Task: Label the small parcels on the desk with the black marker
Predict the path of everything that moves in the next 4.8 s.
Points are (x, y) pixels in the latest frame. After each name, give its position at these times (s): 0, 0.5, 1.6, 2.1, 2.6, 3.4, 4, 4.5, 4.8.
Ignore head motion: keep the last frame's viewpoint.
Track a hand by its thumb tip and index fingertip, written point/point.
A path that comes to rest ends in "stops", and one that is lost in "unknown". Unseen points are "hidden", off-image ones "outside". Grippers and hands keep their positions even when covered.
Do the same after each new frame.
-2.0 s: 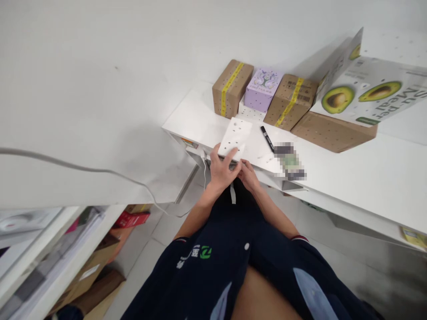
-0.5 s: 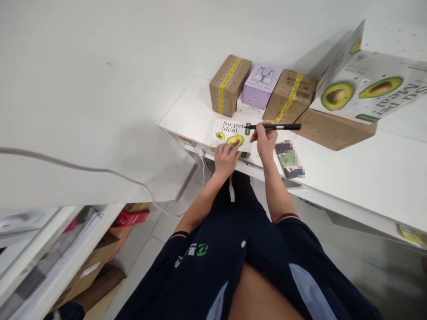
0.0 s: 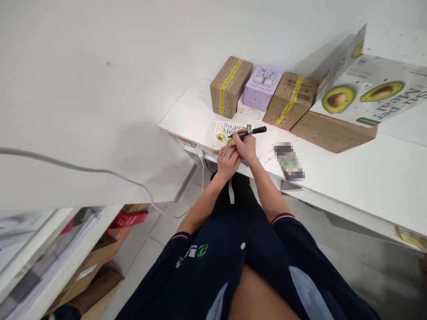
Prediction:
black marker: (248, 132) (245, 132) (274, 131) (259, 143) (254, 145) stops
smartphone: (290, 162) (290, 162) (290, 162) (290, 162) (287, 159) (231, 171) (226, 167) (226, 161) (226, 160)
left hand: (240, 154)/(240, 152) (239, 153)/(237, 149) (241, 154)/(238, 148) (241, 153)/(237, 149) (241, 154)/(238, 149) (236, 165)/(241, 161) (234, 170)/(238, 155) (235, 160)/(244, 145) (232, 163)/(232, 144)
right hand: (235, 132)/(236, 136) (233, 132)/(234, 135) (261, 127)/(256, 132) (257, 147)/(264, 145) (280, 169)/(291, 159) (243, 168)/(223, 171) (237, 157)/(216, 161) (238, 153)/(216, 156) (237, 153)/(216, 155)

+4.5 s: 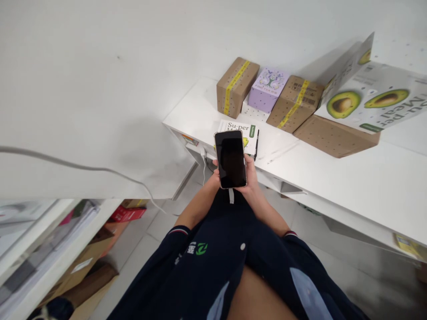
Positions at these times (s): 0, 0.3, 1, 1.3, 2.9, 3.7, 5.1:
small white avocado-print box: (240, 132) (240, 132) (240, 132) (233, 132) (205, 133) hidden (194, 75)
black marker: (257, 145) (257, 145) (257, 145) hidden (256, 141) (258, 133) (281, 138)
smartphone: (230, 159) (230, 159) (230, 159) (248, 159) (306, 174) stops
brown parcel with yellow tape: (237, 86) (237, 86) (237, 86) (237, 86) (237, 86) (237, 86) (244, 153)
left hand: (238, 159)/(248, 145) (235, 162)/(236, 143) unknown
right hand: (242, 153)/(220, 154) (241, 152)/(220, 153) (241, 152)/(222, 153) (258, 154)/(241, 153) (255, 150)/(255, 140) (257, 146)/(253, 142) (275, 149)/(276, 147)

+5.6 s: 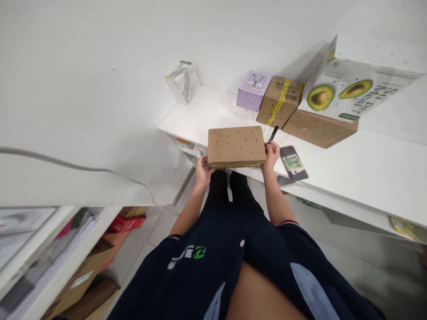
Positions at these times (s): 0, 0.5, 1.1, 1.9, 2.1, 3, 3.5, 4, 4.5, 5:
black marker: (273, 136) (285, 140) (297, 134) (276, 143) (278, 142) (285, 154) (290, 145) (249, 161) (289, 141) (250, 136)
brown parcel with yellow tape: (236, 147) (242, 144) (242, 139) (241, 134) (242, 139) (249, 132) (250, 140) (233, 134) (242, 139) (241, 139)
right hand: (269, 144)/(272, 144) (280, 149)/(281, 148) (287, 142)/(294, 139) (267, 148)/(266, 145) (269, 146)/(267, 144) (279, 148)/(279, 155) (279, 145)/(278, 146) (247, 155)/(249, 140) (278, 141)/(277, 141) (237, 129)/(234, 127)

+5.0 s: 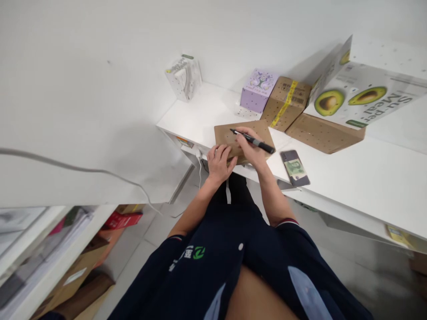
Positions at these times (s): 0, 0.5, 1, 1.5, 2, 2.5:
black marker: (254, 140) (246, 128) (241, 132) (241, 131) (275, 133) (268, 154)
right hand: (240, 133)/(237, 130) (231, 128)/(229, 132) (227, 131)/(225, 135) (227, 131)/(225, 134) (263, 126)/(254, 133) (262, 155)/(266, 155)

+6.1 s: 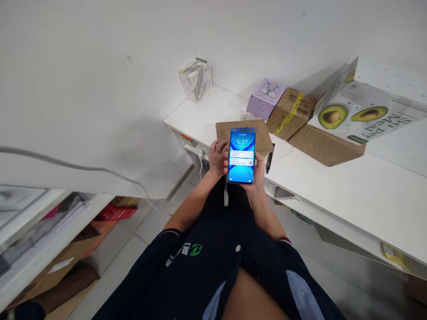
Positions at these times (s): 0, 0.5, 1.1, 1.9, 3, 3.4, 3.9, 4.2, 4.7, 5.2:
smartphone: (242, 156) (298, 167) (301, 178) stops
brown parcel with yellow tape: (244, 136) (244, 139) (243, 137) (180, 110) (175, 99) stops
small purple box: (266, 99) (266, 99) (266, 99) (266, 99) (264, 94) (231, 141) (236, 146) (235, 142) (241, 143) (243, 142)
left hand: (233, 151)/(233, 144) (232, 162)/(232, 147) (227, 160)/(230, 150) (180, 122)/(159, 108) (264, 114)/(256, 98) (234, 159)/(220, 142) (220, 151)/(221, 149) (225, 159)/(222, 148) (229, 160)/(226, 150) (238, 159)/(236, 148)
right hand: (254, 151)/(235, 149) (291, 173)/(306, 166) (284, 166)/(291, 159) (240, 154)/(239, 147) (243, 153)/(240, 152) (250, 151)/(247, 149) (245, 153)/(244, 149) (244, 158)/(246, 145) (245, 157)/(246, 148) (244, 157)/(243, 152)

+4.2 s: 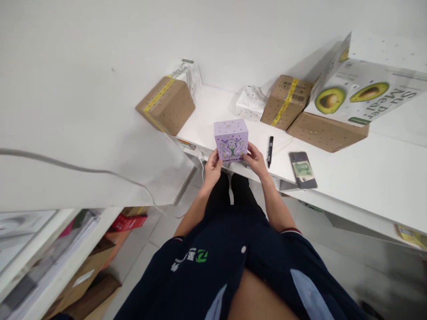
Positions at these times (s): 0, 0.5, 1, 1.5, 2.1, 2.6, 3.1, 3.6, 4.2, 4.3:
black marker: (270, 151) (270, 151) (270, 151) (270, 151) (270, 151) (270, 151) (276, 138) (257, 130) (251, 128) (250, 128)
left hand: (223, 159)/(219, 148) (228, 160)/(223, 149) (236, 157)/(233, 146) (233, 159)/(218, 141) (231, 162)/(219, 146) (226, 164)/(225, 160) (228, 163)/(228, 153) (229, 156)/(226, 152) (232, 152)/(236, 146) (232, 152)/(236, 146)
right hand: (243, 155)/(243, 141) (244, 154)/(244, 145) (242, 154)/(240, 149) (250, 151)/(251, 148) (260, 150)/(261, 149) (267, 155)/(270, 151) (268, 133)/(266, 134) (243, 121)/(246, 126) (236, 126)/(237, 129) (236, 126)/(236, 130)

